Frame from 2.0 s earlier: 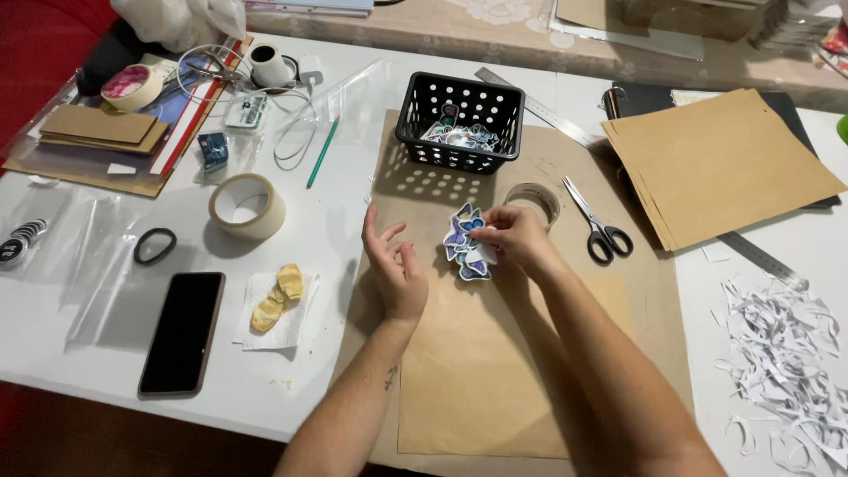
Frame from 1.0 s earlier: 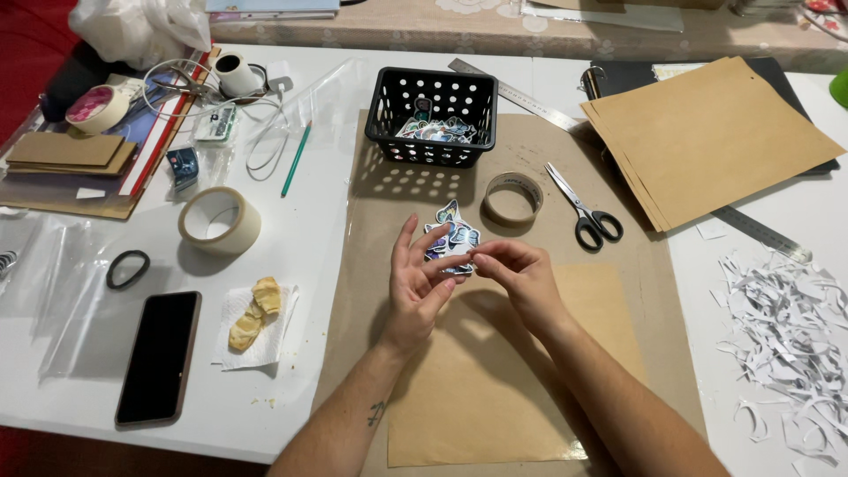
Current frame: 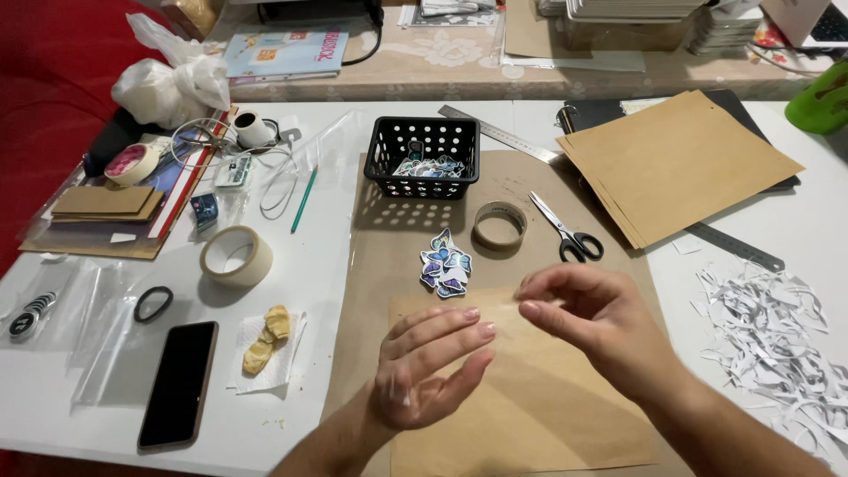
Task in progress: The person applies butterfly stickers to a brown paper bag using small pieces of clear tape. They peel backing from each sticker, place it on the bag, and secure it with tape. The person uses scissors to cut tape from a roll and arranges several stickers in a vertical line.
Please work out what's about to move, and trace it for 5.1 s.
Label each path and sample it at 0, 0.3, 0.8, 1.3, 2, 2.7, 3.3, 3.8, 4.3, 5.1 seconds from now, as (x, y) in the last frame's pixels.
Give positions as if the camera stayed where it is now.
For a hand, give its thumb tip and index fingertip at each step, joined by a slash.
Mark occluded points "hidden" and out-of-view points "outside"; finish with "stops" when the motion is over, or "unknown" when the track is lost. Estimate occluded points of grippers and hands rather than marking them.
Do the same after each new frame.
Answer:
small piece of clear tape: (504, 307) (511, 318) (490, 322) hidden hidden hidden hidden hidden hidden hidden
left hand: (490, 348)/(403, 370) (493, 389)/(470, 311) (453, 357)/(387, 315) (405, 311)/(360, 276) (410, 316)/(368, 280) (409, 317)/(373, 282) (416, 327)/(376, 271) (423, 340)/(394, 268) (411, 326)/(401, 273) (403, 330)/(405, 279)
right hand: (526, 308)/(526, 306) (549, 321)/(559, 288) (509, 340)/(516, 339) (486, 229)/(492, 223) (479, 165)/(490, 166) (477, 166)/(483, 165) (506, 141)/(509, 154) (435, 278)/(438, 272) (477, 142)/(491, 144) (487, 129)/(501, 154)

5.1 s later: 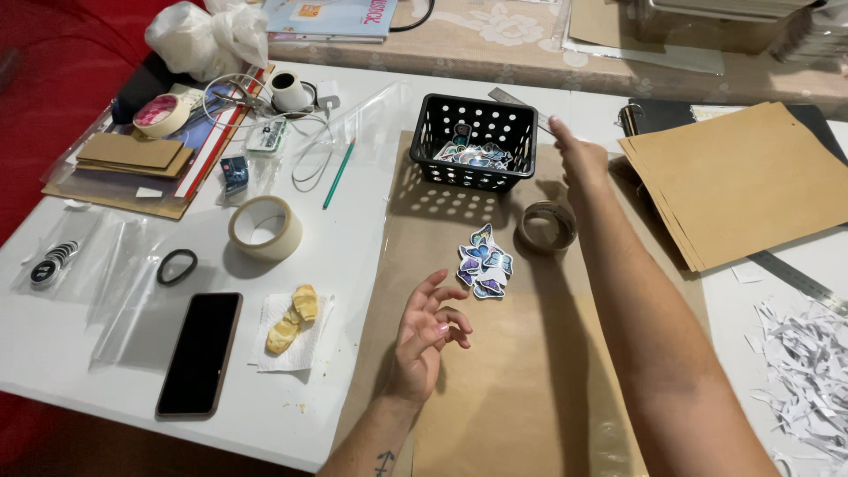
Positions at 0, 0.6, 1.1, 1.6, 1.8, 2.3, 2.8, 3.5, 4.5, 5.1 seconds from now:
small piece of clear tape: hidden (622, 313) (654, 333) (653, 332) (653, 327) (644, 341) (649, 349) (635, 343) hidden (643, 340)
left hand: (443, 330)/(446, 275) (607, 315)/(606, 317) (654, 338)/(646, 334) (650, 334)/(649, 329) (639, 325)/(643, 321) (655, 373)/(674, 363) (636, 359)/(646, 358) (628, 344)/(621, 267) (605, 300)/(603, 284) (645, 357)/(646, 345)
right hand: (550, 120)/(556, 148) (659, 322)/(668, 298) (657, 337)/(676, 311) (660, 332)/(676, 319) (666, 328)/(679, 332) (653, 329)/(654, 338) (653, 349)/(656, 352) (632, 350)/(647, 344) (667, 338)/(675, 336) (647, 339)/(650, 344)

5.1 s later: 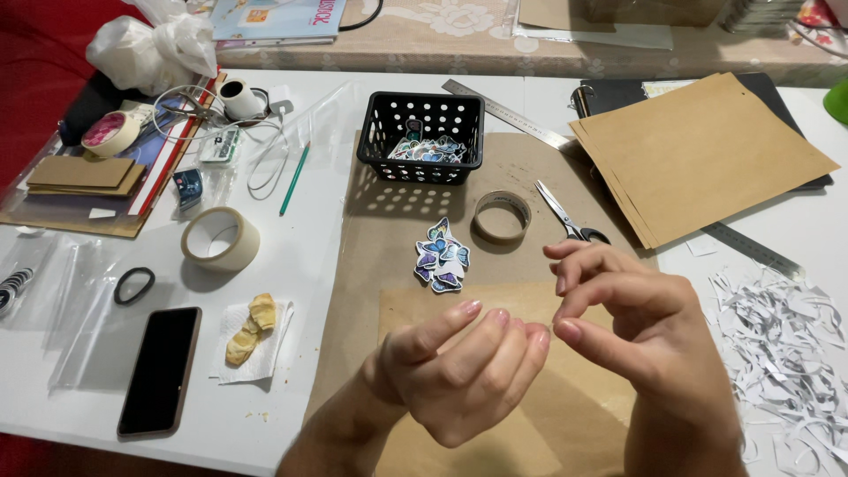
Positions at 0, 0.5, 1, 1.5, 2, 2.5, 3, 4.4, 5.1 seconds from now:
light blue butterfly sticker: (456, 253) (456, 253) (456, 253) (456, 253) (461, 257) (460, 259) (475, 369) (440, 407) (446, 324)
small piece of clear tape: (550, 326) (546, 325) (534, 329) (551, 305) (531, 326) (503, 322) (499, 367) hidden hidden
left hand: (542, 343)/(545, 331) (529, 324)/(532, 329) (530, 316)/(511, 325) (449, 247)/(454, 232) (455, 270)/(472, 248) (459, 256)/(467, 255) (478, 363)/(468, 367) (449, 416)/(444, 409) (440, 405)/(421, 343)
right hand: (559, 324)/(564, 329) (553, 316)/(567, 326) (541, 325)/(555, 337) (568, 324)/(569, 309) (543, 353)/(543, 333) (506, 338)/(510, 313) (499, 409)/(517, 369) (468, 409)/(462, 397) (464, 333)/(462, 325)

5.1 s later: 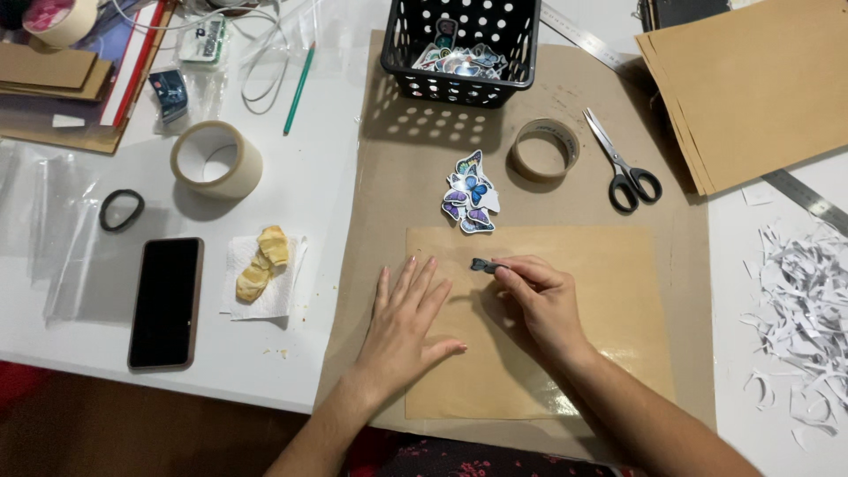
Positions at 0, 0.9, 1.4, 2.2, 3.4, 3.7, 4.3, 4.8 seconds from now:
light blue butterfly sticker: (485, 266) (458, 236) (455, 261) (453, 258) stops
left hand: (466, 345)/(448, 281) (453, 329)/(424, 256) (457, 346)/(432, 266) (464, 329)/(430, 254) (467, 331)/(442, 257) (485, 337)/(453, 260) (484, 313)/(454, 255) (479, 283)/(455, 255)
right hand: (494, 272)/(492, 264) (468, 235)/(476, 218) (463, 259)/(478, 243) (464, 257)/(482, 234) (464, 259)/(483, 231) (462, 259)/(481, 237) (462, 263)/(472, 258) (473, 247)/(477, 248)

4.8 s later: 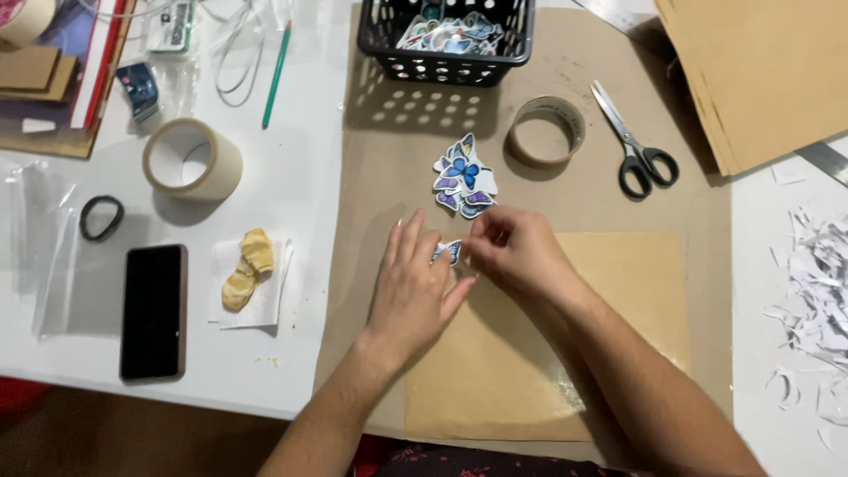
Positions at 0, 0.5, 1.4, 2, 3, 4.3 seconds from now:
small piece of clear tape: hidden hidden hidden (520, 280) (528, 352) (543, 369)
left hand: (474, 283)/(448, 252) (424, 254)/(426, 252) (423, 253)/(423, 251) (475, 305)/(486, 296) (512, 361)/(522, 359) (485, 346)/(486, 322)
right hand: (466, 245)/(471, 245) outside/(545, 19) (586, 10)/outside (537, 285)/(529, 285) (539, 348)/(540, 353) (561, 378)/(569, 365)

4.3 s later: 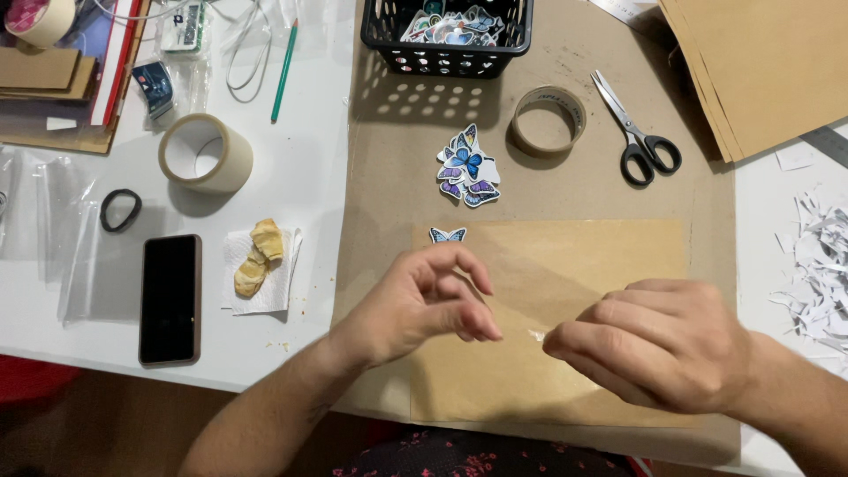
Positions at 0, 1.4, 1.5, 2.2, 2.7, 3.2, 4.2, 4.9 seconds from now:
deep blue butterfly sticker: (465, 162) (464, 198) (471, 256) (510, 374) (509, 372) (486, 389) (440, 269) (440, 267)
small piece of clear tape: (538, 335) (548, 287) (543, 297) (519, 372) (516, 370) (497, 379) hidden hidden
left hand: (484, 315)/(485, 295) (472, 199)/(475, 190) (481, 251)/(475, 245) (494, 366)/(492, 363) (493, 364)/(491, 360) (477, 378)/(474, 377) (463, 330)/(428, 273) (459, 326)/(435, 271)
right hand: (555, 343)/(563, 330) (554, 312)/(559, 296) (552, 327)/(555, 302) (542, 395)/(534, 369) (536, 393)/(528, 371) (530, 409)/(513, 370) (452, 262)/(469, 242) (452, 266)/(470, 251)

